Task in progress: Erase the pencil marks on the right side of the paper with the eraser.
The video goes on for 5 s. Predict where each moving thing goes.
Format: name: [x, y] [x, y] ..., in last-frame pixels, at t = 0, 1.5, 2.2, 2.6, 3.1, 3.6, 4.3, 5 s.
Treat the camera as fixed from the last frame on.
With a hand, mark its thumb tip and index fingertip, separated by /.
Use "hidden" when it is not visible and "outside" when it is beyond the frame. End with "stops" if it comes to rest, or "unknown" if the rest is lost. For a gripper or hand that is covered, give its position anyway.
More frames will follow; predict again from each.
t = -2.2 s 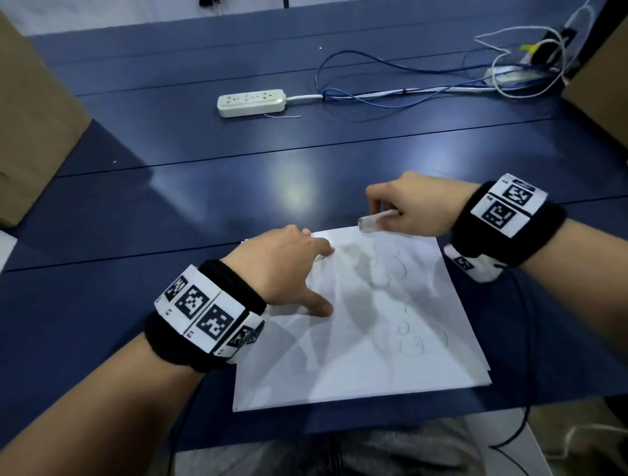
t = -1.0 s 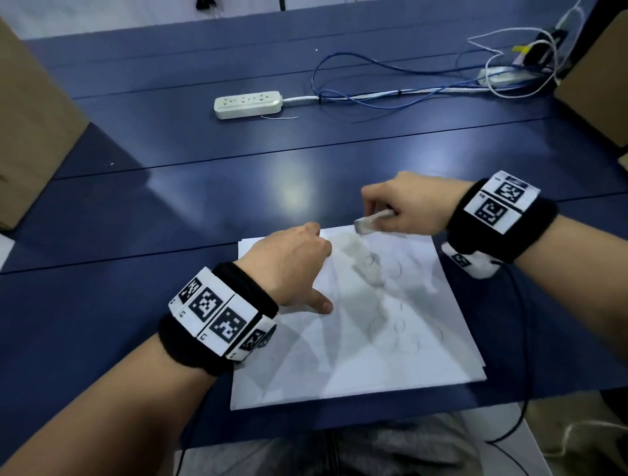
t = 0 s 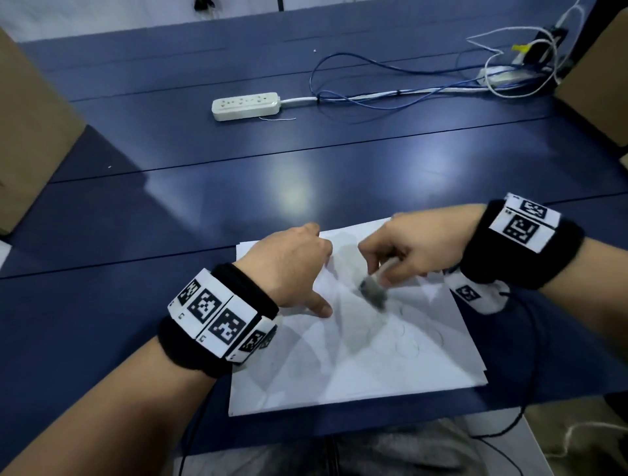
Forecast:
white stick eraser: [381, 276] [377, 252] [380, 224] [383, 227] [389, 260] [391, 267] [383, 254] [385, 228]
left hand: [333, 312]/[324, 262] [333, 312]/[336, 247] [347, 306]/[337, 243] stops
right hand: [381, 285]/[379, 279] [376, 258]/[377, 255] [369, 227]/[381, 222] [375, 230]/[380, 226] [386, 268]/[391, 260] [390, 275]/[390, 267] [381, 261]/[383, 255] [374, 232]/[385, 226]

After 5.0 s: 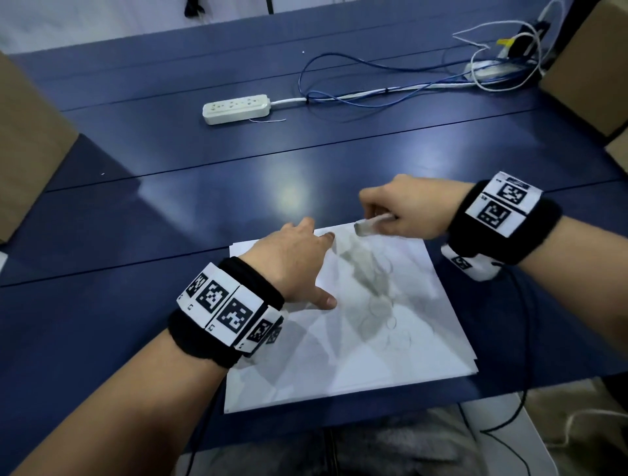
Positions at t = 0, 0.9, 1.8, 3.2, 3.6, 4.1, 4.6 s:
white stick eraser: [374, 224] [385, 258] [387, 266] [384, 214] [382, 214] [392, 233] [396, 265]
left hand: [338, 300]/[330, 239] [334, 300]/[323, 246] [336, 300]/[324, 244] [350, 300]/[345, 236] [353, 300]/[345, 236] [351, 297]/[340, 243] [351, 298]/[337, 246]
right hand: [363, 228]/[373, 221] [382, 264]/[385, 255] [386, 275]/[385, 265] [373, 221]/[382, 215] [371, 219]/[381, 210] [386, 241]/[391, 234] [400, 272]/[397, 268]

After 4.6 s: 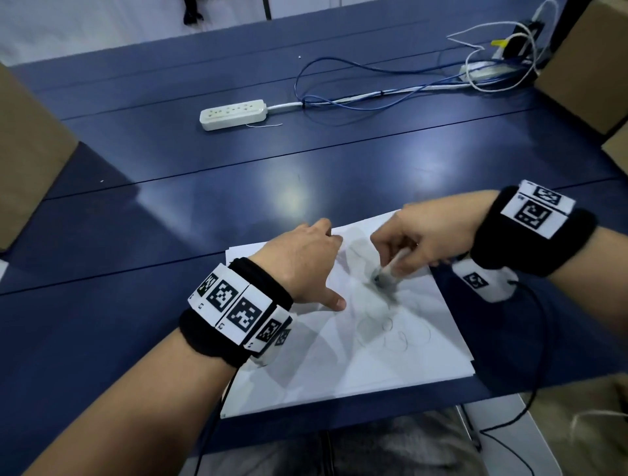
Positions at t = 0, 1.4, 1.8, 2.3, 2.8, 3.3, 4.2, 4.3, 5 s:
white stick eraser: [391, 268] [390, 221] [395, 225] [398, 261] [395, 258] [393, 227] [397, 249] [402, 274] [400, 266]
left hand: [347, 301]/[333, 249] [347, 302]/[335, 249] [348, 303]/[333, 251] [347, 302]/[333, 251] [348, 302]/[335, 248] [348, 302]/[333, 250] [336, 304]/[338, 227] stops
right hand: [396, 275]/[392, 271] [389, 226]/[389, 219] [391, 230]/[393, 223] [391, 268]/[396, 260] [394, 267]/[394, 257] [387, 234]/[390, 225] [389, 260]/[401, 250] [395, 292]/[403, 279] [393, 273]/[398, 263]

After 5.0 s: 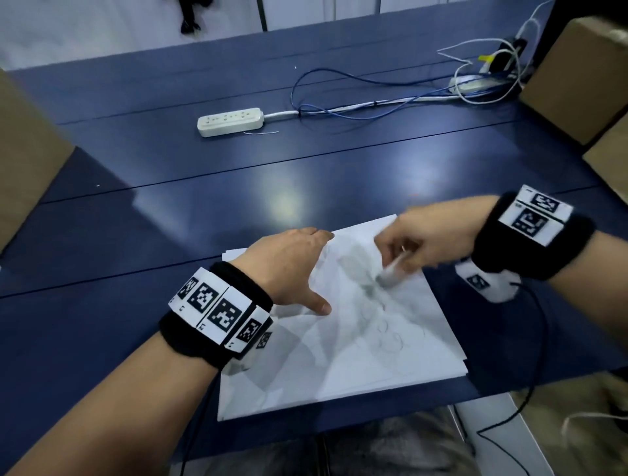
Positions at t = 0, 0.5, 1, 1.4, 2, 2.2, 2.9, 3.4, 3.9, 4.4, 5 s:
white stick eraser: [394, 269] [387, 243] [400, 268] [404, 291] [367, 313] [365, 316] [364, 290] [371, 338] [366, 323] [366, 284] [379, 353]
left hand: [332, 307]/[333, 229] [330, 308]/[332, 231] [328, 308]/[329, 244] [338, 342]/[331, 277] [332, 365]/[326, 285] [332, 366]/[328, 285] [334, 367]/[325, 291] [333, 367]/[321, 296] [334, 369]/[318, 298] [335, 365]/[326, 299] [333, 365]/[321, 296]
right hand: [387, 276]/[393, 266] [382, 251]/[386, 242] [396, 273]/[395, 264] [406, 298]/[406, 290] [359, 314]/[359, 310] [357, 324]/[358, 318] [355, 293]/[361, 292] [368, 341]/[371, 341] [362, 326]/[360, 325] [357, 289]/[357, 277] [381, 352]/[375, 350]

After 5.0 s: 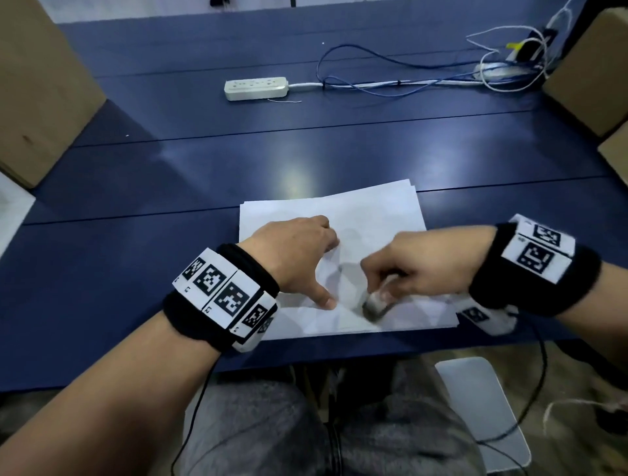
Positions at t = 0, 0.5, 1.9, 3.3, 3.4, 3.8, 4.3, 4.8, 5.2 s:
white stick eraser: [380, 297] [380, 241] [389, 298] [393, 232] [394, 247] [386, 251] [395, 290] [395, 234] [396, 237]
left hand: [336, 306]/[330, 249] [337, 306]/[333, 249] [336, 309]/[329, 249] [345, 308]/[336, 249] [345, 308]/[334, 249] [344, 308]/[334, 250] [346, 310]/[356, 237] [356, 305]/[353, 246] [356, 304]/[351, 247]
right hand: [382, 297]/[376, 295] [377, 244]/[377, 240] [390, 300]/[387, 298] [386, 234]/[392, 227] [390, 254]/[394, 248] [383, 258]/[386, 253] [398, 292]/[392, 288] [391, 239]/[393, 235] [391, 240]/[393, 235]

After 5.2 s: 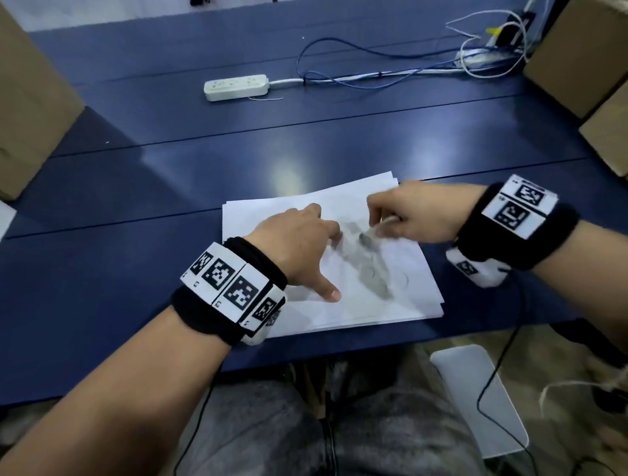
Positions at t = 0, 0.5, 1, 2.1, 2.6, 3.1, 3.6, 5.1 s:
white stick eraser: [379, 230] [381, 234] [389, 287] [386, 265] [389, 277] [389, 235] [391, 239] [398, 247]
left hand: [341, 299]/[335, 242] [342, 300]/[337, 241] [342, 300]/[335, 238] [340, 300]/[335, 239] [340, 300]/[336, 239] [342, 299]/[338, 240] [345, 300]/[336, 241] [359, 294]/[342, 242]
right hand: [374, 233]/[376, 228] [377, 240]/[379, 236] [388, 286]/[388, 281] [383, 266]/[385, 263] [383, 282]/[385, 276] [385, 239]/[385, 234] [387, 247]/[391, 242] [397, 253]/[400, 248]

